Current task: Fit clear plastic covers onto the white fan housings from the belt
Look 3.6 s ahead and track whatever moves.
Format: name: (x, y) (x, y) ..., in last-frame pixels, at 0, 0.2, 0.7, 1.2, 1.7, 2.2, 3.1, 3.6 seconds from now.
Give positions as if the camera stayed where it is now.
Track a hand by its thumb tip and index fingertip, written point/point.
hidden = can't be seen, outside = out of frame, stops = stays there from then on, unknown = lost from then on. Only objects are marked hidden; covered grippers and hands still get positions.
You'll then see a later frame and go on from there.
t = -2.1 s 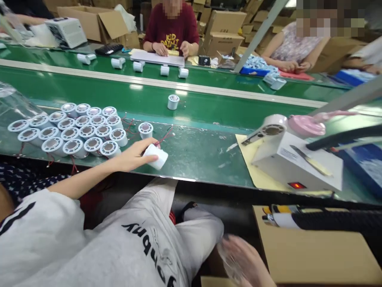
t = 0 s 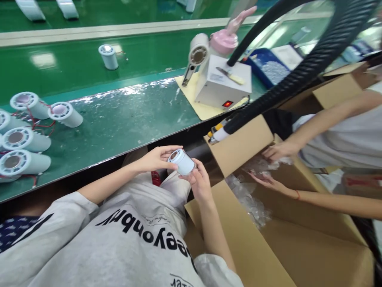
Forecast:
white fan housing with wires: (182, 162) (197, 155) (196, 148) (189, 172) (184, 181) (181, 182) (180, 189) (180, 181)
clear plastic cover: (187, 167) (201, 161) (198, 154) (201, 180) (196, 185) (192, 187) (191, 191) (188, 184)
left hand: (179, 170)/(185, 148) (202, 158)/(202, 144) (205, 152)/(203, 138) (183, 187)/(201, 160) (175, 198)/(199, 170) (172, 200)/(194, 170) (171, 200)/(192, 177) (175, 198)/(188, 165)
right hand: (192, 167)/(191, 160) (206, 162)/(202, 157) (208, 156)/(200, 150) (194, 186)/(201, 173) (192, 191)/(195, 173) (198, 174)/(186, 180) (201, 177)/(186, 189) (183, 194)/(184, 176)

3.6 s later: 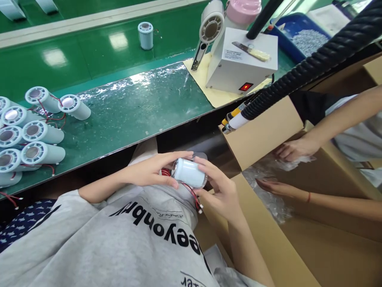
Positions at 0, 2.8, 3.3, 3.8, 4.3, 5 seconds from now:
white fan housing with wires: (189, 172) (131, 45) stops
white fan housing with wires: hidden (152, 151) (173, 163) (182, 166) (183, 167) (185, 171)
clear plastic cover: hidden hidden (186, 156) (187, 166) (190, 171) (191, 172)
left hand: (183, 189)/(197, 156) (134, 133)/(139, 146) (175, 159)/(177, 161) (176, 179)/(188, 157) (174, 183)/(189, 155) (173, 187)/(192, 159)

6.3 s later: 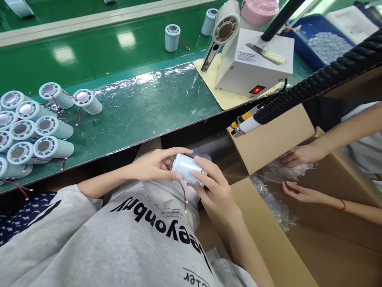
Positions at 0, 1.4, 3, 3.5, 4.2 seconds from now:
white fan housing with wires: (187, 168) (138, 40) stops
white fan housing with wires: (56, 95) hidden (135, 141) (172, 159) (179, 162)
clear plastic cover: hidden hidden (215, 176) (190, 165) (193, 168)

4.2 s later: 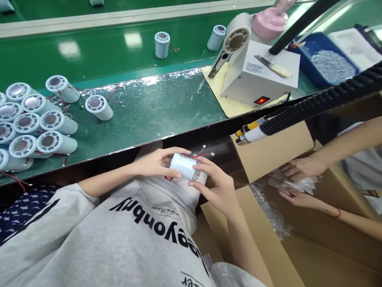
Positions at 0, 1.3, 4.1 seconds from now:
white fan housing with wires: (184, 166) (186, 174) (142, 47)
white fan housing with wires: (98, 108) (98, 108) (144, 138)
left hand: (182, 180)/(192, 154) (179, 190)/(198, 164) (146, 121)/(150, 130)
right hand: (188, 180)/(191, 168) (204, 163)/(193, 173) (230, 178)/(230, 164)

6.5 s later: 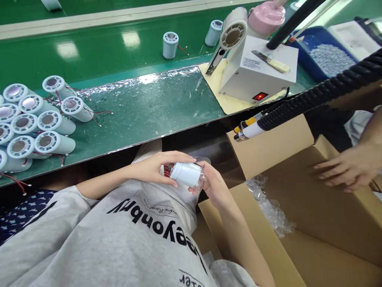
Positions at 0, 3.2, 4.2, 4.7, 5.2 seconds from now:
white fan housing with wires: (186, 174) (189, 31) stops
white fan housing with wires: (76, 108) (146, 148) (183, 165) (184, 169) (185, 172)
clear plastic cover: hidden (223, 180) (194, 167) (197, 176) (198, 174)
left hand: (180, 190)/(199, 163) (150, 128)/(152, 141) (181, 179)/(192, 155) (179, 187)/(197, 157) (179, 188)/(198, 160)
right hand: (202, 164)/(193, 169) (223, 188)/(220, 171) (192, 171)/(194, 171) (188, 183)/(192, 167) (195, 181)/(196, 165)

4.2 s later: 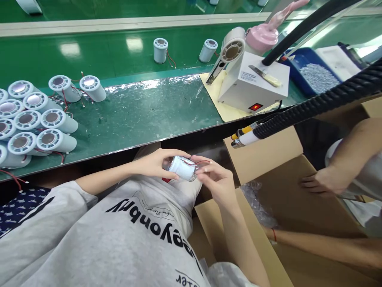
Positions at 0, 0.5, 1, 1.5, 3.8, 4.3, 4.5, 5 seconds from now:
white fan housing with wires: (183, 167) (184, 172) (185, 174) (185, 175) (146, 55) stops
white fan housing with wires: (93, 88) (93, 88) (93, 88) (93, 88) (93, 88) (90, 94) (95, 85) (169, 169)
clear plastic cover: (193, 171) (196, 179) (197, 177) (195, 180) hidden hidden hidden hidden
left hand: (181, 181)/(192, 158) (178, 189)/(196, 160) (178, 190)/(198, 164) (178, 190)/(197, 164) (139, 54)/(128, 38) (108, 95)/(89, 94) (108, 91)/(101, 88) (181, 157)/(180, 163)
right hand: (191, 174)/(193, 174) (187, 185)/(192, 170) (194, 183)/(195, 168) (200, 169)/(192, 170) unknown

